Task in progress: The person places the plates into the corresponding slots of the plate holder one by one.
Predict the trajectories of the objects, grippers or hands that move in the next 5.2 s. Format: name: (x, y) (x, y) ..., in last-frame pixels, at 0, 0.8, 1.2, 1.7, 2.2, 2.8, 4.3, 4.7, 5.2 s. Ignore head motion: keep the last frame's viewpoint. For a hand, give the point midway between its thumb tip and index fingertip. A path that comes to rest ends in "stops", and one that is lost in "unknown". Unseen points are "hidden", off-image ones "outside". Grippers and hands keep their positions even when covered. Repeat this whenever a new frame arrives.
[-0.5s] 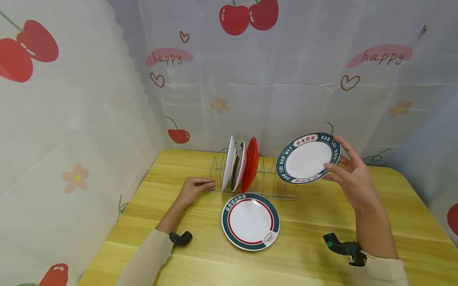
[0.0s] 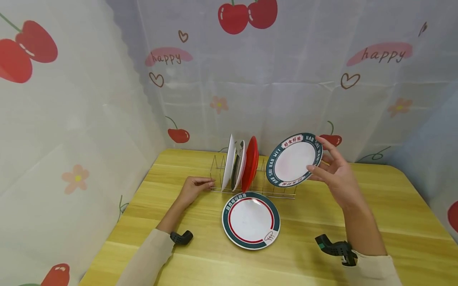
white plate with teal lettered rim: (294, 160) (275, 161) (267, 161) (262, 166) stops
teal-rimmed plate with red ring: (250, 221) (250, 221) (250, 221) (250, 221) (250, 221) (250, 221) (252, 224) (257, 229) (263, 228)
right hand: (315, 153) (289, 152) (275, 152) (266, 159) (265, 161) (280, 181) (273, 212) (277, 213) (280, 211)

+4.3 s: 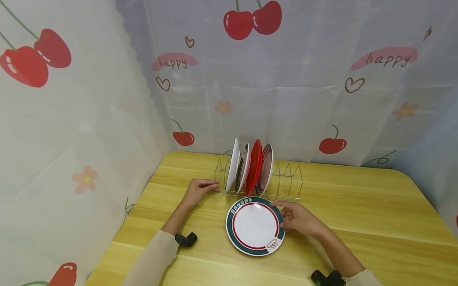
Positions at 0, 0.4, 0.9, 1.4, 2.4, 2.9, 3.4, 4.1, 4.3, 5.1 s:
teal-rimmed plate with red ring: (255, 226) (261, 231) (267, 231) (272, 229) (305, 206) (315, 185) (314, 166) (295, 163) (290, 163) (279, 170)
right hand: (276, 215) (281, 216) (284, 214) (286, 213) (327, 185) (343, 171) (338, 154) (309, 148) (302, 150) (284, 158)

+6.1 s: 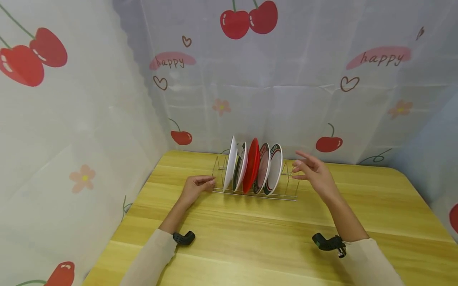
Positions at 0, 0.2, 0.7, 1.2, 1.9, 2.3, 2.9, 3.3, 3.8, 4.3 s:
white plate with teal lettered rim: (263, 168) (263, 168) (263, 168) (271, 166) (273, 166) (274, 165) (278, 157) (274, 146) stops
teal-rimmed plate with red ring: (274, 169) (274, 169) (275, 169) (282, 164) (284, 164) (284, 163) (284, 151) (276, 141) stops
wire plate rack with plates: (255, 180) (255, 180) (255, 179) (260, 180) (258, 181) (259, 181) (263, 185) stops
left hand: (216, 180) (216, 179) (218, 182) (225, 192) (218, 168) (223, 173) (232, 192) (241, 205) (226, 167) unknown
right hand: (297, 158) (304, 165) (298, 171) (301, 164) (298, 163) (294, 167) (297, 159) (298, 155) (313, 162) unknown

